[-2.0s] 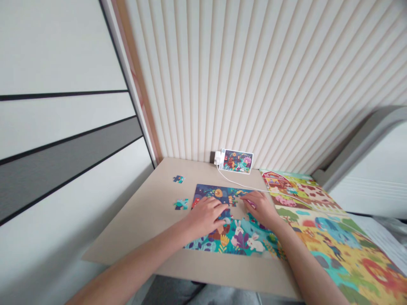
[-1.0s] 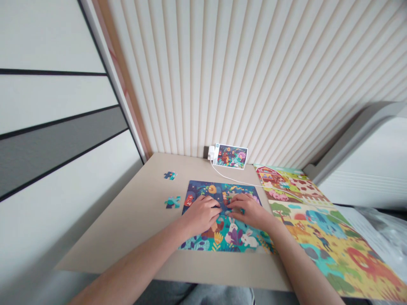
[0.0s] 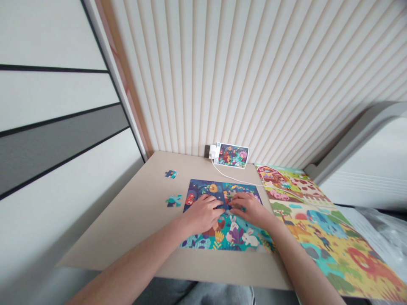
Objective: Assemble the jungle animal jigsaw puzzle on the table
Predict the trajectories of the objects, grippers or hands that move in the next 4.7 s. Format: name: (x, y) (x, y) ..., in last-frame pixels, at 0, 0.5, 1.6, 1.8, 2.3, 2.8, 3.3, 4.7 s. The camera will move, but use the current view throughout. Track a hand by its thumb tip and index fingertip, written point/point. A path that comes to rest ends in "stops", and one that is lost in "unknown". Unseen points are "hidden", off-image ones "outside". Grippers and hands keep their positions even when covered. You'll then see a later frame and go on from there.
teal puzzle piece: (174, 201) (174, 201) (203, 201) (229, 203) (231, 205) (230, 203) (229, 204) (236, 202)
left hand: (220, 216)/(225, 214) (221, 217)/(226, 215) (201, 208)/(205, 192) (221, 208)/(229, 196) (213, 205)/(219, 202) (214, 207)/(219, 204) stops
right hand: (231, 211)/(229, 208) (233, 207)/(232, 209) (244, 194)/(239, 192) (242, 196)/(238, 195) (233, 213)/(230, 202) (235, 208)/(233, 202) (230, 213)/(227, 199) (239, 206)/(237, 198)

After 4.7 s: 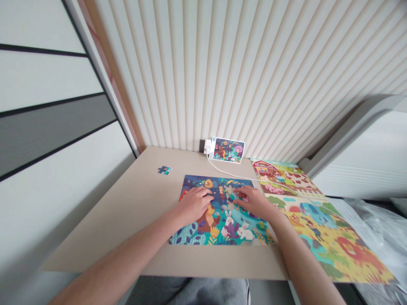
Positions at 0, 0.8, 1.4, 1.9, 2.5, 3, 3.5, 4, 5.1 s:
teal puzzle piece: (231, 197) (234, 195) (233, 193) (233, 192) (232, 192) (235, 191) (236, 191) stops
right hand: (234, 201)/(233, 192) (239, 201)/(236, 190) (232, 197)/(232, 186) (231, 196)/(232, 187) (229, 195)/(233, 189) (234, 195)/(236, 187) stops

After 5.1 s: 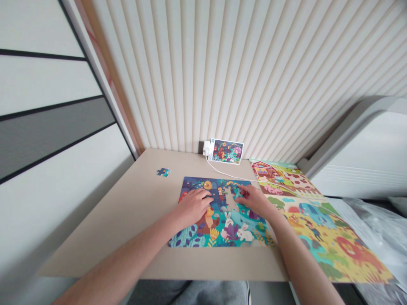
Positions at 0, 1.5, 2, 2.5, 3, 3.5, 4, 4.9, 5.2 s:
teal puzzle piece: (238, 193) (231, 202) (230, 203) (232, 203) (232, 204) (227, 201) stops
blue and turquoise puzzle piece: (163, 172) (163, 172) (163, 172) (163, 172) (163, 172) (163, 172) (163, 172) (167, 175) (173, 172)
left hand: (207, 205)/(215, 202) (207, 204)/(214, 202) (207, 204)/(214, 202) (227, 219)/(231, 216) (226, 219)/(231, 214) (225, 221)/(232, 208) (211, 211)/(218, 197) (167, 176)/(168, 171) (171, 176)/(173, 169)
right hand: (237, 198)/(237, 186) (233, 208)/(234, 199) (233, 208)/(236, 201) (234, 209)/(235, 202) (240, 202)/(237, 200) (242, 204)/(240, 200) (241, 199)/(243, 195) stops

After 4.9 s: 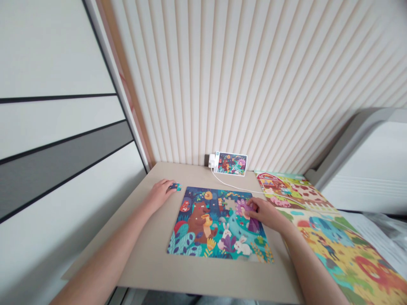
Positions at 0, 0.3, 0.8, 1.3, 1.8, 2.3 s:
blue and turquoise puzzle piece: (175, 186) (181, 184) (221, 198) (227, 195) stops
left hand: (176, 188)/(177, 183) (179, 188)/(181, 181) (217, 203)/(224, 197) (223, 200)/(229, 196) (221, 196)/(225, 195) (224, 206)/(227, 207)
right hand: (247, 212)/(249, 207) (247, 212)/(248, 207) (245, 203)/(243, 202) (234, 209)/(230, 202) stops

